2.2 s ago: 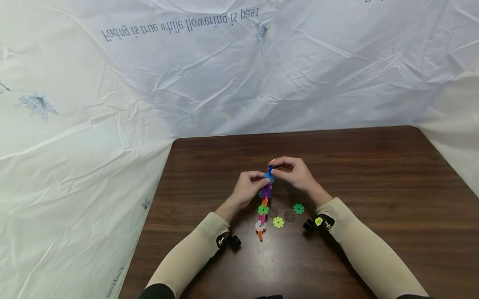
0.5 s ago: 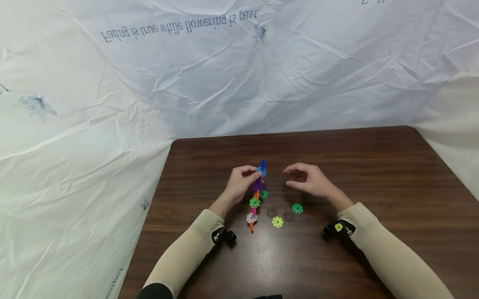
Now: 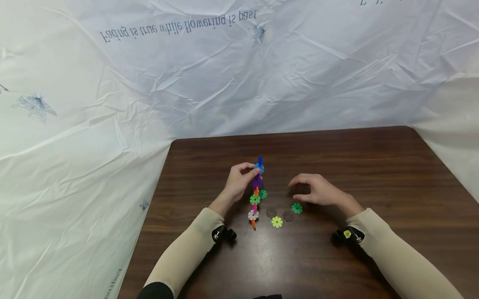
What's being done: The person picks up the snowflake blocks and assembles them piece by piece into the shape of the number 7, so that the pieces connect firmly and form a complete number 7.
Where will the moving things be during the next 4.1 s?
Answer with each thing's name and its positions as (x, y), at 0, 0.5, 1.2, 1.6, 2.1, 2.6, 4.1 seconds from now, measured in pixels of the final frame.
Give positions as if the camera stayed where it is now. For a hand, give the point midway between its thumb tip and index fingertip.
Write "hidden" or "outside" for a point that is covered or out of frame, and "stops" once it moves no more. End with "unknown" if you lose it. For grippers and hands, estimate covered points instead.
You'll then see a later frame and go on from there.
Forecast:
green snowflake block: (297, 208) (297, 208) (298, 209) (298, 208) (297, 204) (289, 188) (272, 153)
right hand: (293, 194) (295, 207) (297, 214) (297, 213) (296, 209) (290, 189) (276, 150)

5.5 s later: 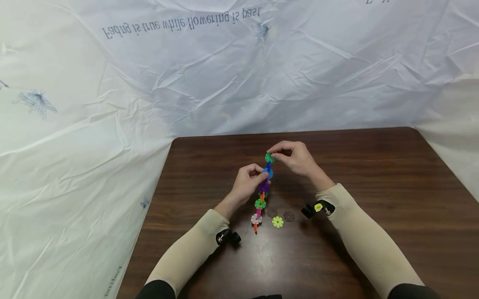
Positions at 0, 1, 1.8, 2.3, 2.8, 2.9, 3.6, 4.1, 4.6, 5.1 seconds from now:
green snowflake block: (269, 157) (270, 159) (268, 164) (267, 165) (259, 162) stops
left hand: (269, 174) (271, 176) (271, 172) (269, 171) (262, 168) stops
right hand: (273, 154) (272, 155) (270, 160) (270, 157) (268, 165) (266, 170) (261, 193) (261, 195) (263, 198) (264, 191)

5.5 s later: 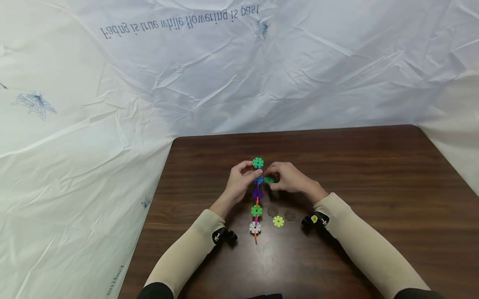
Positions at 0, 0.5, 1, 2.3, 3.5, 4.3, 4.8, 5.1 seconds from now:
green snowflake block: (269, 180) (272, 172) (272, 165) (270, 165) (272, 166) (268, 167) stops
right hand: (268, 182) (271, 173) (272, 165) (272, 166) (272, 167) (273, 166) (275, 174) (274, 182)

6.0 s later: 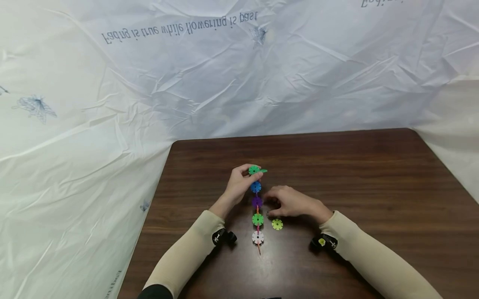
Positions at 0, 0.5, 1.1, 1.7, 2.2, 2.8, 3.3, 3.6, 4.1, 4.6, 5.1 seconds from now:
brown snowflake block: (271, 215) (272, 214) (272, 212) (272, 210) (271, 199) (273, 174) stops
right hand: (267, 208) (268, 213) (270, 216) (270, 217) (271, 201) (277, 175) (279, 169) stops

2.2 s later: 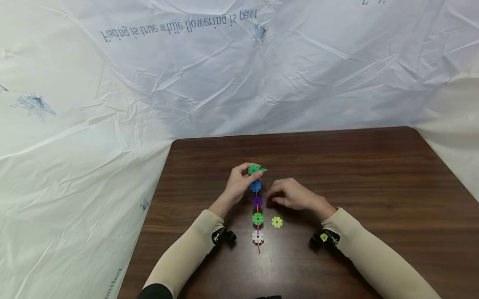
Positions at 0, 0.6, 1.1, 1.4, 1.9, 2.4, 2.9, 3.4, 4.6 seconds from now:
brown snowflake block: (271, 199) (273, 173) stops
right hand: (271, 200) (277, 174) (279, 168) (278, 168) (277, 168) stops

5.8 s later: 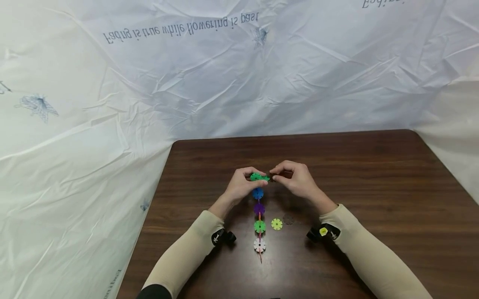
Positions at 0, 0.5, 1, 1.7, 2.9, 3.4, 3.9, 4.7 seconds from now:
right hand: (274, 176) (274, 177) (274, 175) (273, 175) (283, 195) (284, 206) (285, 219) (289, 223)

